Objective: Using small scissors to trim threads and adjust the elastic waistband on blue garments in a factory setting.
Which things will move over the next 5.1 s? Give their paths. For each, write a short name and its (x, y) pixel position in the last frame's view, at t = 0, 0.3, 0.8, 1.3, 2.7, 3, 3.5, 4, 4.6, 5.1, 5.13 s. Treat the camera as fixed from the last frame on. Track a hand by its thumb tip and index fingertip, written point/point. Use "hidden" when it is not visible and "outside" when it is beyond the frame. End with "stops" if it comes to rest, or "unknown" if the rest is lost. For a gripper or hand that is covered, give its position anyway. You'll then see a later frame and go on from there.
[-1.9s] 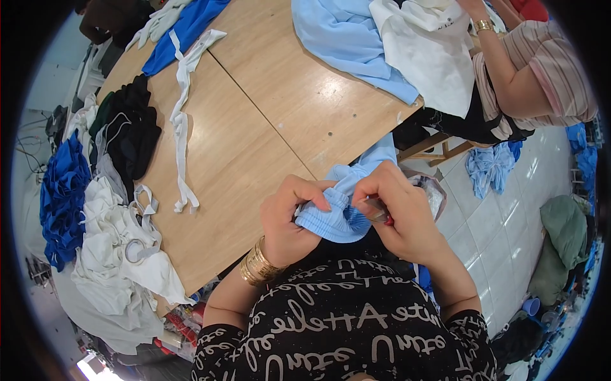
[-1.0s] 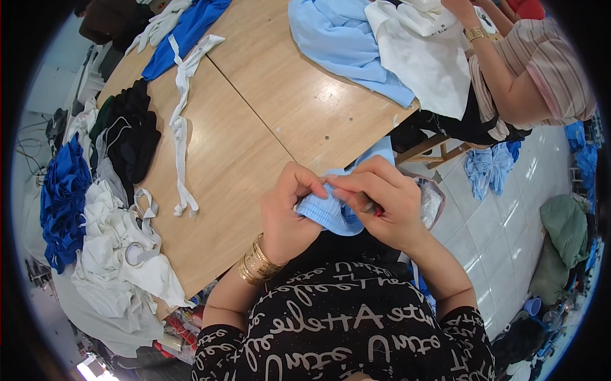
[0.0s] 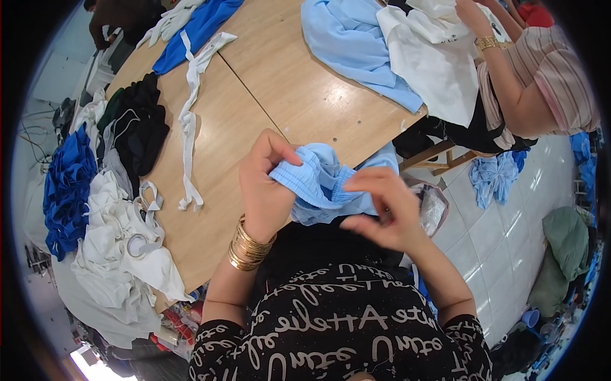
light blue garment with elastic waistband: (325, 186) (352, 201) (366, 204) (360, 202) (362, 198) (363, 197) (364, 194) (362, 195) (362, 202) stops
small red-handled thread snips: (386, 215) (411, 186) (452, 162) (438, 185) (392, 227) (391, 224) (389, 222) (394, 210) (393, 231) stops
left hand: (305, 160)/(290, 159) (322, 194)/(319, 184) (327, 198)/(334, 194) (351, 199)/(351, 189) (358, 200)/(354, 196) (358, 200)/(353, 198) (360, 196)/(357, 192) (360, 198)/(355, 194) (359, 207)/(360, 202) (362, 225)/(360, 208) (361, 224)/(359, 207)
right hand: (350, 209)/(350, 189) (385, 190)/(386, 185) (425, 163)/(428, 163) (411, 185)/(403, 190) (372, 228)/(378, 248) (373, 226)/(379, 247) (369, 225)/(380, 234) (374, 209)/(380, 224) (387, 200)/(386, 235) (384, 195)/(386, 236) (384, 195)/(385, 236)

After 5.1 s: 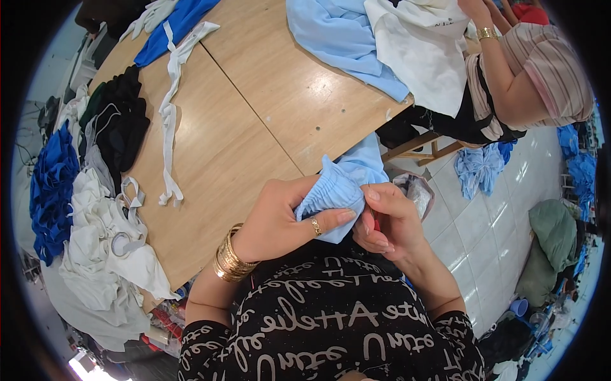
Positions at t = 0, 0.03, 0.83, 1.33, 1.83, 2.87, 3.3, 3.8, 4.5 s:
small red-handled thread snips: (376, 222) (376, 222) (386, 203) (379, 212) (380, 214) (380, 207) stops
left hand: (345, 216)/(343, 198) (344, 215)/(342, 198) (329, 197)/(331, 195) (332, 205)/(333, 198) (335, 203)/(335, 199) (336, 193)/(342, 184) (338, 200)/(341, 180) (342, 203)/(340, 186) (343, 202)/(342, 185)
right hand: (368, 185)/(371, 227) (368, 184)/(370, 227) (365, 208)/(373, 200) (363, 214)/(370, 206) (364, 216)/(370, 211) (360, 207)/(365, 200) (361, 210)/(369, 203) stops

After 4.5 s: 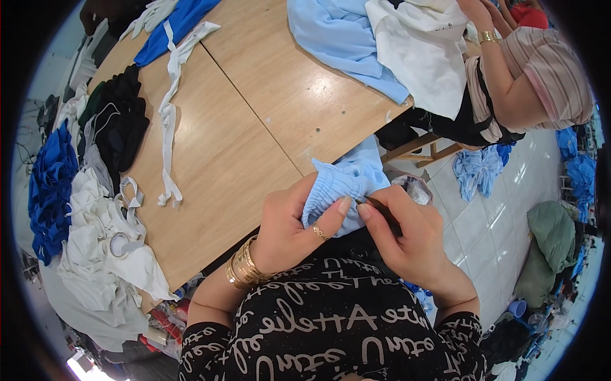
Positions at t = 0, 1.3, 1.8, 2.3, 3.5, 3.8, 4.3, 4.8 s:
light blue garment with elastic waistband: (344, 186) (346, 186) (342, 191) (344, 189) (346, 191) (350, 197) (342, 198) (342, 197)
small red-handled thread snips: (384, 212) (388, 208) (378, 217) (393, 225) (406, 221) (438, 176) (405, 197) (381, 222)
left hand: (344, 204)/(343, 187) (346, 208)/(348, 191) (341, 210)/(343, 198) (338, 208)/(342, 197) (345, 211)/(343, 203) (333, 206)/(332, 199) (337, 212)/(336, 202) (339, 211)/(339, 200)
right hand: (365, 211)/(374, 206) (366, 212)/(376, 211) (366, 205)/(369, 225) (356, 215)/(357, 192) (366, 223)/(376, 218) (408, 185)/(410, 185) (385, 208)/(385, 199) (368, 226)/(365, 226)

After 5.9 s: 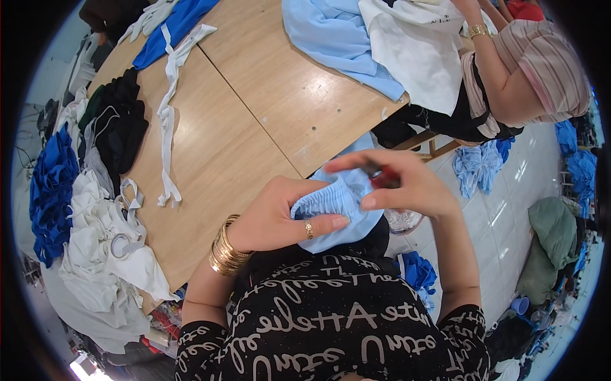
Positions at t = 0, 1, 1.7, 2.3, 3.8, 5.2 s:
light blue garment with elastic waistband: (342, 203) (345, 196) (352, 197) (354, 194) (353, 191) (347, 191)
small red-handled thread snips: (382, 175) hidden hidden (422, 185) (414, 213) (404, 187)
left hand: (342, 220)/(341, 201) (294, 202)/(304, 185) (333, 219)/(333, 203) (344, 210)/(352, 198) (351, 211)/(351, 198) (336, 202)/(339, 194)
right hand: (364, 206)/(345, 173) (371, 221)/(375, 224) (383, 214)/(377, 202) (407, 192)/(400, 172) (382, 204)/(387, 199) (377, 187)/(382, 179)

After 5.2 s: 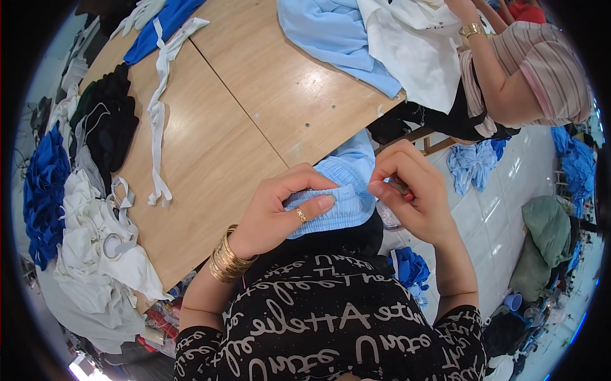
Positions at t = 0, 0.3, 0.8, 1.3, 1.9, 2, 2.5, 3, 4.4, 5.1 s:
light blue garment with elastic waistband: (342, 192) (340, 190) (336, 193) (339, 191) (355, 201) (355, 192) (337, 191) (316, 186) (233, 183) (231, 180)
small red-handled thread snips: (401, 189) (386, 213) (397, 215) (410, 179) (414, 178) (406, 158) (405, 209) (399, 121) hidden (273, 160)
left hand: (330, 204)/(333, 195) (335, 205)/(338, 195) (326, 201)/(331, 191) (330, 199)/(330, 192) (332, 211)/(332, 191) (332, 208)/(338, 192) (326, 206)/(340, 181) (299, 186)/(303, 174) (174, 175)/(169, 163) (214, 180)/(214, 159)
right hand: (373, 188)/(378, 181) (373, 196)/(372, 195) (366, 196)/(363, 184) (387, 173)/(389, 159) (381, 186)/(388, 184) (377, 174)/(387, 173) (365, 200)/(367, 188) (376, 184)/(351, 146) (334, 113)/(335, 122) (235, 182)/(242, 161)

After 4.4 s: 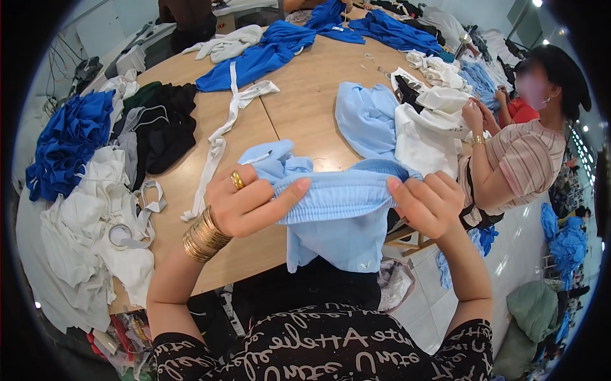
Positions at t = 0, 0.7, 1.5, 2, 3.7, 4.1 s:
light blue garment with elastic waistband: (334, 208) (297, 218) (268, 194) (296, 231) (158, 293) (162, 275)
small red-handled thread snips: hidden (332, 213) (278, 219) (274, 186) (310, 156) (310, 156)
white fabric strip: (210, 167) (210, 167) (210, 167) (210, 167) (197, 195) (178, 181)
white fabric strip: (241, 98) (241, 98) (241, 98) (241, 98) (231, 113) hidden
left hand: (276, 193)/(298, 181) (275, 216)/(291, 198) (269, 236)/(258, 206) (219, 237)/(203, 217) (83, 289)/(97, 299) (88, 262)/(103, 274)
right hand: (394, 184)/(399, 186) (303, 219)/(309, 207) (255, 224)/(258, 206) (243, 199)/(256, 189) (181, 180)/(185, 178) unknown

